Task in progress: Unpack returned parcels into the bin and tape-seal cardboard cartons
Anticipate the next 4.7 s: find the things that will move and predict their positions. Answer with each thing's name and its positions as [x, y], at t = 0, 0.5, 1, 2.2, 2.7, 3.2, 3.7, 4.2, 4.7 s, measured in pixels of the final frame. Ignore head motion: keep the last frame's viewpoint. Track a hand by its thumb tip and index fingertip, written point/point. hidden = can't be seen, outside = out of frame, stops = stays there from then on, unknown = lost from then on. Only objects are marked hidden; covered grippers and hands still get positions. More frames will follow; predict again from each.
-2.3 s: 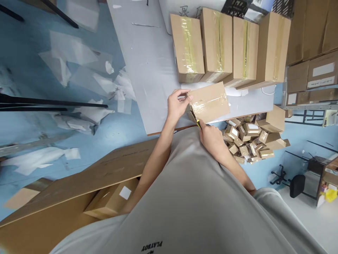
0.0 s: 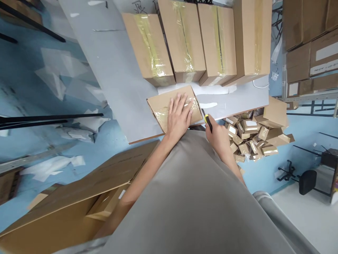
small taped cardboard parcel: [174, 109] [153, 116] [176, 111] [180, 111] [179, 113] [179, 112] [180, 112] [179, 111] [176, 105]
yellow and black utility knife: [208, 120] [195, 108] [208, 101] hidden [172, 115] [165, 116] [223, 95] [218, 102] [218, 102]
left hand: [193, 111]/[195, 100] [138, 130]/[136, 117] [154, 121]/[151, 113] [160, 119]/[155, 115] [161, 124]/[159, 115] [162, 123]/[160, 114] [160, 122]/[157, 115] [159, 120]/[151, 113] [158, 112]/[147, 106]
right hand: [208, 124]/[209, 115] [189, 102]/[191, 107] [204, 105]/[204, 109] unknown

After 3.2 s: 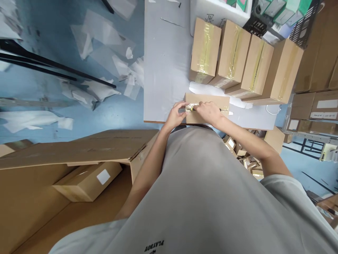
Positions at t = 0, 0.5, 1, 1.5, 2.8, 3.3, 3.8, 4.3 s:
small taped cardboard parcel: [207, 109] [212, 107] [215, 105] [217, 100] [221, 103] [229, 103] [220, 104] [216, 104]
yellow and black utility knife: [195, 108] [243, 108] [233, 115] stops
left hand: [190, 112]/[188, 105] [188, 112]/[185, 105] [187, 110]/[180, 102] [188, 103]/[180, 94] [197, 114]/[194, 110] [206, 108]/[206, 108] [201, 124]/[203, 122] [202, 121]/[205, 110]
right hand: [202, 108]/[198, 110] [242, 110]/[241, 106] [230, 108]/[225, 109] [227, 107]/[223, 105] [225, 110]/[223, 100] [227, 109]/[222, 108] [218, 97]/[214, 86] [207, 107]/[205, 99]

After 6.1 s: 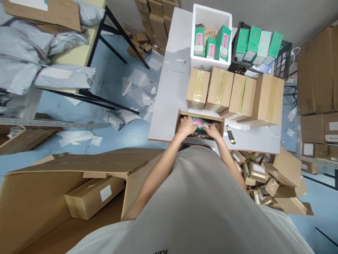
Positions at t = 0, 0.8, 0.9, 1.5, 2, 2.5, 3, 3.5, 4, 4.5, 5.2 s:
green and pink product box: [201, 125] [191, 128] [190, 128] [163, 125] [191, 122] [225, 117] [222, 115] [231, 121] [225, 117] [223, 118] [222, 122]
left hand: [195, 125]/[191, 120] [193, 127]/[189, 114] [191, 125]/[184, 113] [162, 112]/[158, 104] [181, 101]/[176, 94] [206, 126]/[209, 118] [209, 124]/[198, 105] [212, 133]/[208, 122] [213, 132]/[203, 119] [210, 131]/[202, 120] [210, 134]/[203, 124]

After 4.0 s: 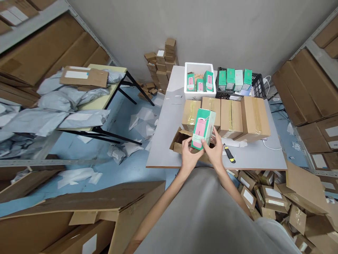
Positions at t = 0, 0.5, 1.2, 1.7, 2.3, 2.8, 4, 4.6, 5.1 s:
green and pink product box: [203, 129] [203, 130] [204, 133] [205, 137] [204, 136] [196, 141] [204, 132] [212, 131] [199, 119]
left hand: [205, 148]/[195, 138] [201, 147]/[195, 139] [202, 151]/[197, 143] [201, 150]/[197, 147] [201, 151]/[194, 145] [188, 129]/[188, 127] [203, 133]/[197, 125] [207, 139]/[204, 135] [199, 117]/[194, 114]
right hand: [203, 139]/[213, 126] [206, 137]/[209, 129] [206, 138]/[209, 129] [207, 138]/[212, 127] [211, 134]/[220, 122] [203, 155]/[199, 155] unknown

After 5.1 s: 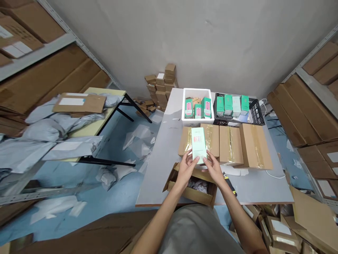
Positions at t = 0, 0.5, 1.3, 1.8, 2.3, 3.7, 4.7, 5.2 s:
small taped cardboard parcel: [193, 186] [193, 186] [194, 190] [230, 218] outside hidden hidden hidden
green and pink product box: [199, 145] [199, 104] stops
long taped cardboard carton: [256, 147] [256, 147] [256, 147] [256, 147] [256, 147] [256, 147] [256, 144] [267, 161]
right hand: [203, 156]/[203, 148] [202, 109]/[202, 110] [216, 196]/[214, 197] [257, 238]/[250, 230] unknown

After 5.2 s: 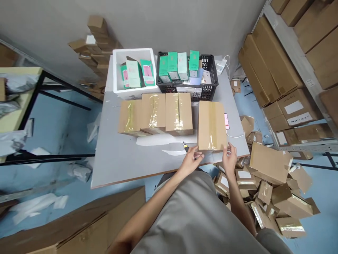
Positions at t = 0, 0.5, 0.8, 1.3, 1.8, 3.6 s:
long taped cardboard carton: [212, 126] [210, 129] [212, 135] [200, 146] [134, 166] [140, 163]
left hand: [203, 155]/[201, 147] [216, 155]/[214, 156] [213, 161]/[214, 162] [176, 175]/[182, 173] [91, 184]/[101, 181] [106, 187]/[116, 180]
right hand: [225, 147]/[227, 142] [213, 105]/[213, 102] [216, 111]/[216, 108] [227, 127]/[227, 121] [161, 168]/[170, 157] [168, 173]/[172, 169]

